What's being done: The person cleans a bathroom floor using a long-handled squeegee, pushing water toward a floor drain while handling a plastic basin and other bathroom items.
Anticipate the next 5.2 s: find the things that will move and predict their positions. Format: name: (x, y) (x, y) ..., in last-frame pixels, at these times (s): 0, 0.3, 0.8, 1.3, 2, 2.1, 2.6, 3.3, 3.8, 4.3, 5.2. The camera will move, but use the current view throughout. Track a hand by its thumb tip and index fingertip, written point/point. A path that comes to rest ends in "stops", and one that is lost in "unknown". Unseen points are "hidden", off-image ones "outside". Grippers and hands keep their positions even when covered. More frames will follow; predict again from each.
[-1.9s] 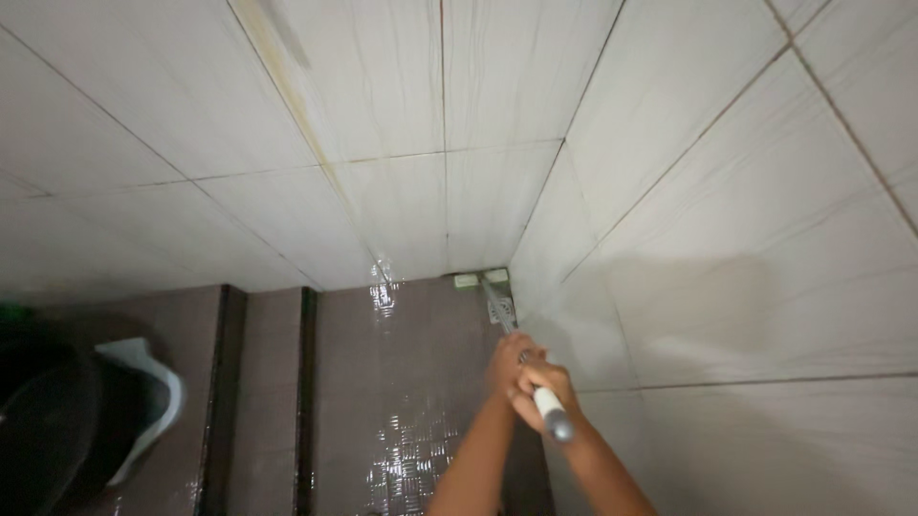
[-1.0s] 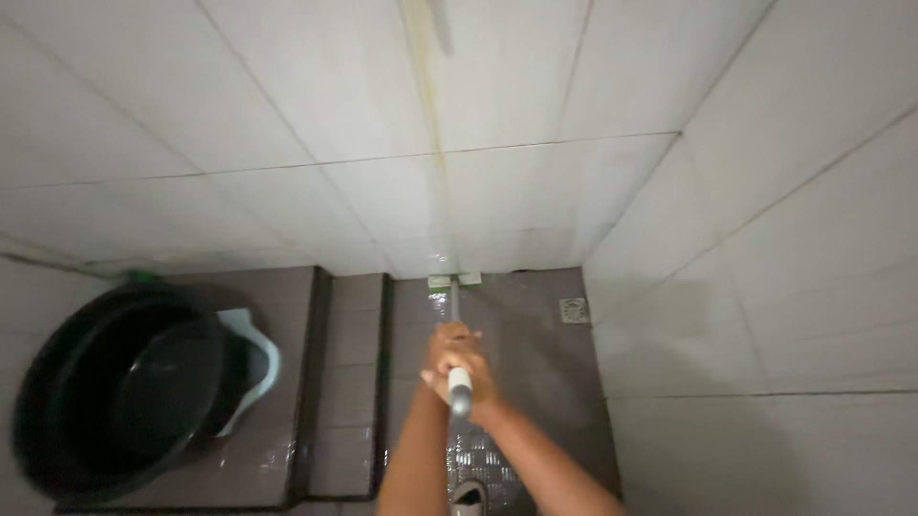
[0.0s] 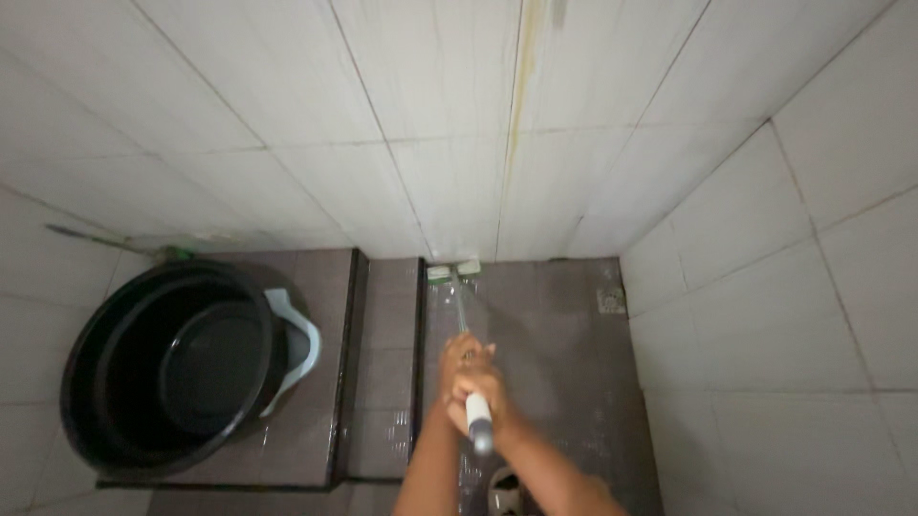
long-handled floor brush with green and white head: (462, 318) (473, 331) (502, 342) (548, 361) (599, 433) (593, 429) (581, 496) (519, 499) outside outside outside
left hand: (490, 348)/(481, 354) (504, 362)/(494, 369) (536, 372)/(525, 379) (580, 389)/(567, 394) (640, 461)/(624, 466) (631, 454)/(615, 461) (631, 511)/outside outside outside outside outside
right hand: (454, 402)/(472, 403) (464, 409)/(484, 408) (497, 422)/(515, 425) (565, 449)/(590, 450) outside outside outside outside outside outside outside

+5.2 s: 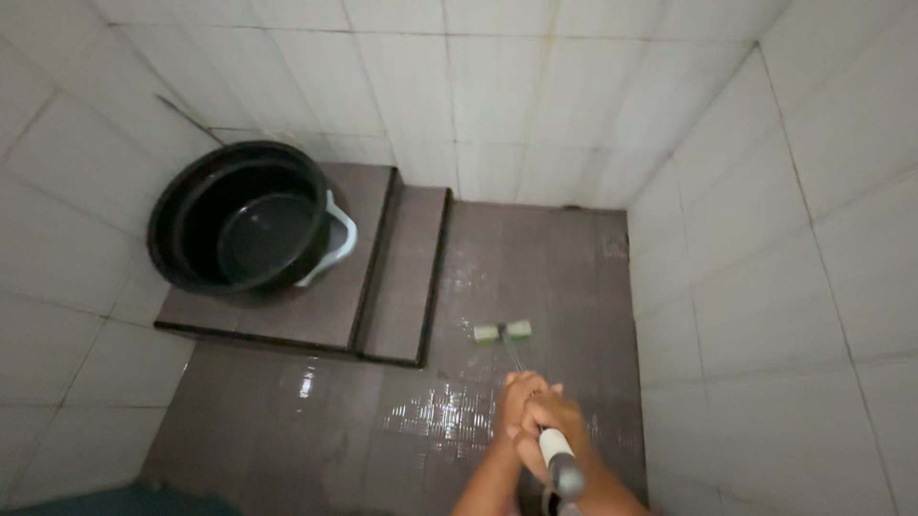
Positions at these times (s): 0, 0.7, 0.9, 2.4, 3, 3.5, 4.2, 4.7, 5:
long-handled floor brush with green and white head: (515, 361) (526, 324) (569, 359) (680, 362) (695, 322) (703, 291) (703, 233) (698, 243) (690, 227)
left hand: (554, 384)/(542, 393) (542, 362)/(538, 363) (585, 382)/(576, 389) (703, 388)/(693, 389) (726, 367)/(721, 363) (748, 320)/(729, 328) (729, 282)/(721, 272) (723, 292)/(709, 295) (709, 268)/(698, 271)
right hand: (505, 417)/(534, 422) (511, 395)/(531, 398) (562, 421)/(589, 425) (716, 422)/(740, 432) (721, 382)/(747, 399) (749, 319)/(760, 330) (731, 279)/(749, 288) (722, 300)/(744, 309) (708, 276)/(733, 286)

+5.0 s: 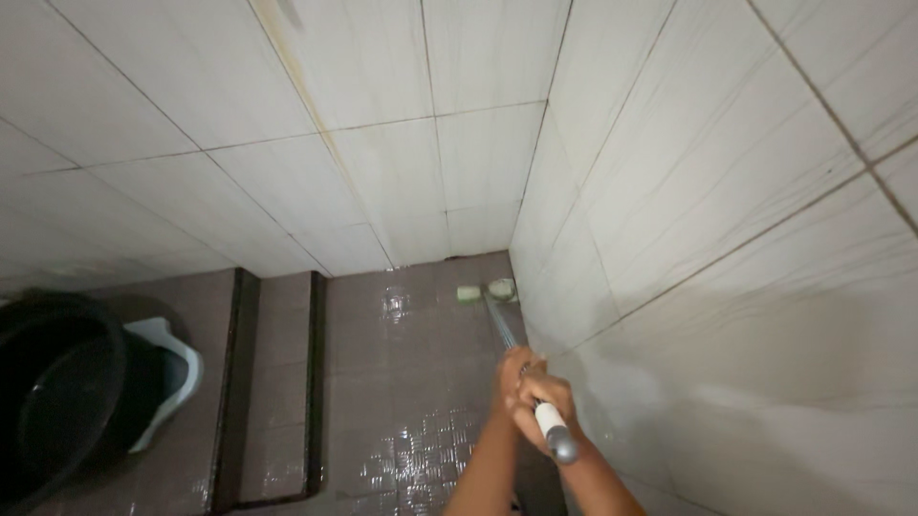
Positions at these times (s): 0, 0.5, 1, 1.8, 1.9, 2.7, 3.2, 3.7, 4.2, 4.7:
long-handled floor brush with green and white head: (505, 333) (506, 328) (513, 331) (507, 311) (495, 303) (518, 303) (483, 316) (429, 392) (394, 400) (369, 449)
left hand: (543, 362)/(535, 367) (547, 352)/(538, 354) (573, 351)/(562, 354) (565, 340)/(553, 336) (550, 338)/(540, 334) (573, 328)/(560, 330) (528, 348)/(520, 350) (492, 416)/(479, 425) (452, 418)/(449, 414) (435, 455)/(426, 461)
right hand: (517, 403)/(540, 412) (525, 393)/(545, 397) (563, 373)/(583, 382) (548, 355)/(567, 369) (533, 357)/(553, 368) (550, 354)/(573, 364) (506, 382)/(527, 387) (456, 476)/(480, 478) (403, 487)/(426, 489) outside

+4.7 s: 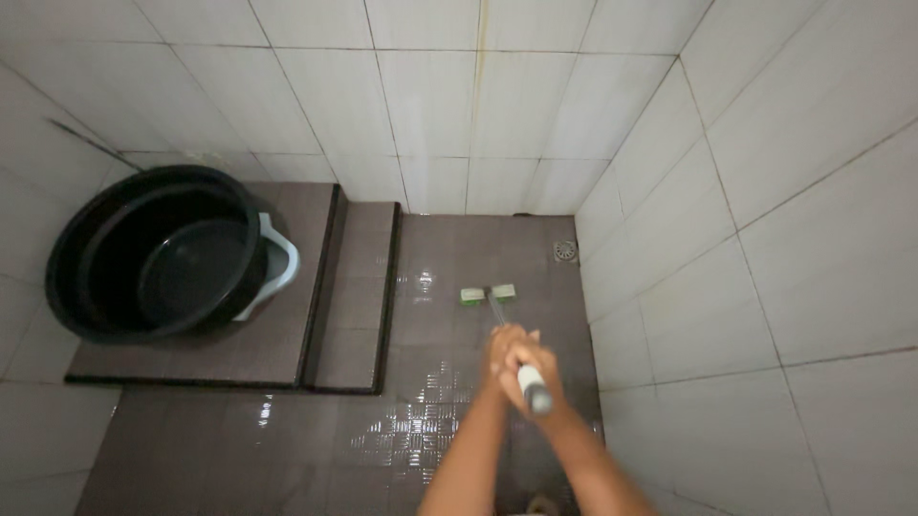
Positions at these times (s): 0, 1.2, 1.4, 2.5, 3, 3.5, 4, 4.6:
long-handled floor brush with green and white head: (499, 315) (469, 437) (461, 503) (402, 367) (412, 426) (420, 415) (405, 381) (406, 394)
left hand: (540, 341)/(530, 346) (513, 468)/(505, 470) outside (446, 403)/(436, 404) (469, 468)/(453, 472) (476, 448)/(469, 447) (445, 393)/(441, 392) (455, 402)/(449, 409)
right hand: (499, 369)/(519, 374) outside outside (378, 463)/(396, 466) outside (431, 505)/outside (407, 436)/(423, 440) (400, 463)/(424, 466)

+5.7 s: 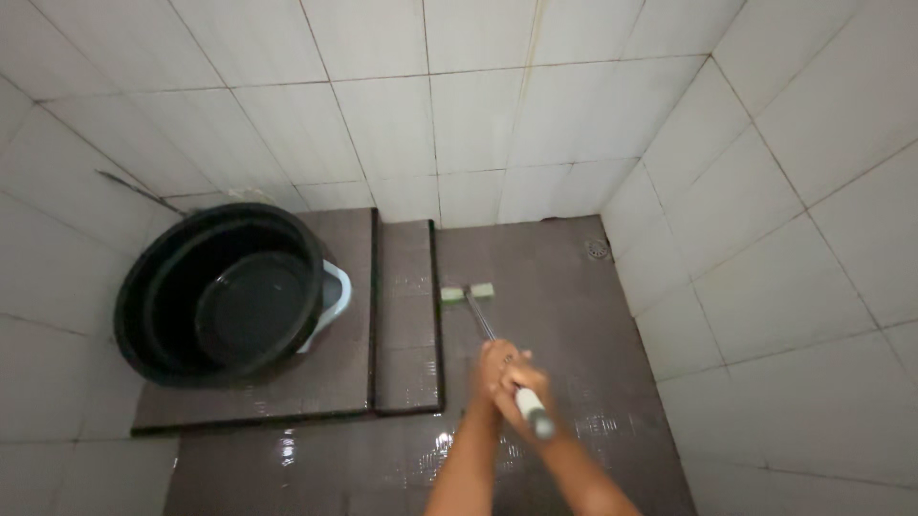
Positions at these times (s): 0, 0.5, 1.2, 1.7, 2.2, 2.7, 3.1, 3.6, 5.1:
long-handled floor brush with green and white head: (483, 325) (492, 292) (513, 258) (537, 243) (554, 242) (577, 280) (602, 363) (628, 426) (655, 472)
left hand: (528, 352)/(516, 361) (531, 330)/(520, 333) (544, 293)/(531, 297) (562, 279)/(552, 283) (580, 280)/(568, 284) (607, 317)/(595, 322) (634, 406)/(621, 409) (666, 462)/(650, 467) (688, 509)/(676, 511)
right hand: (497, 390)/(518, 396) (506, 352)/(523, 357) (525, 303)/(544, 302) (551, 282)/(567, 282) (559, 280)/(579, 278) (590, 323)/(612, 326) (621, 439)/(645, 445) outside outside

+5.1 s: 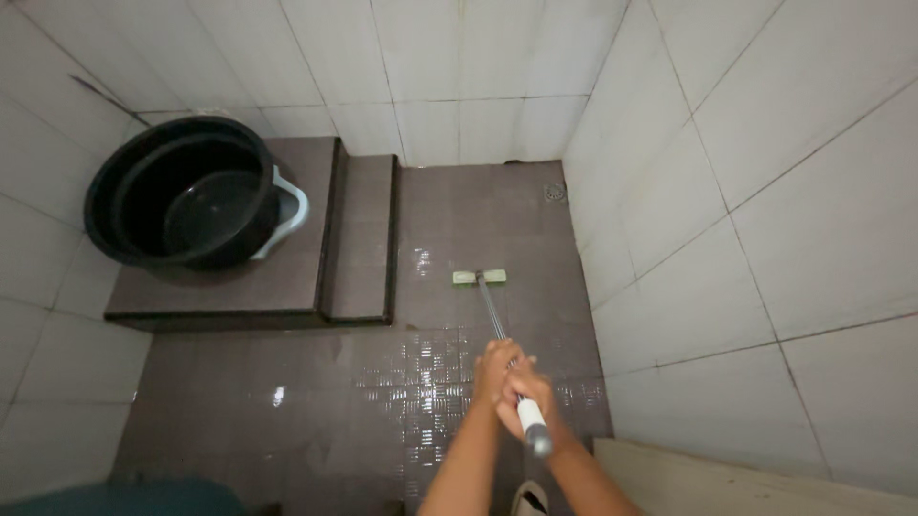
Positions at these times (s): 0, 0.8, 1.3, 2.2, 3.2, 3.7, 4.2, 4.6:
long-handled floor brush with green and white head: (495, 320) (430, 340) (395, 332) (426, 335) (516, 341) (584, 339) (616, 347) (624, 319)
left hand: (530, 359)/(522, 362) (479, 378)/(469, 382) (430, 361)/(430, 371) (464, 376)/(452, 377) (550, 391)/(535, 393) (611, 388)/(595, 391) (648, 394)/(636, 392) (651, 364)/(640, 364)
right hand: (500, 398)/(517, 401) (443, 420)/(460, 422) (392, 412)/(411, 414) (406, 422)/(418, 423) (512, 426)/(528, 431) (577, 413)/(602, 427) (624, 426)/(650, 441) (642, 388)/(664, 401)

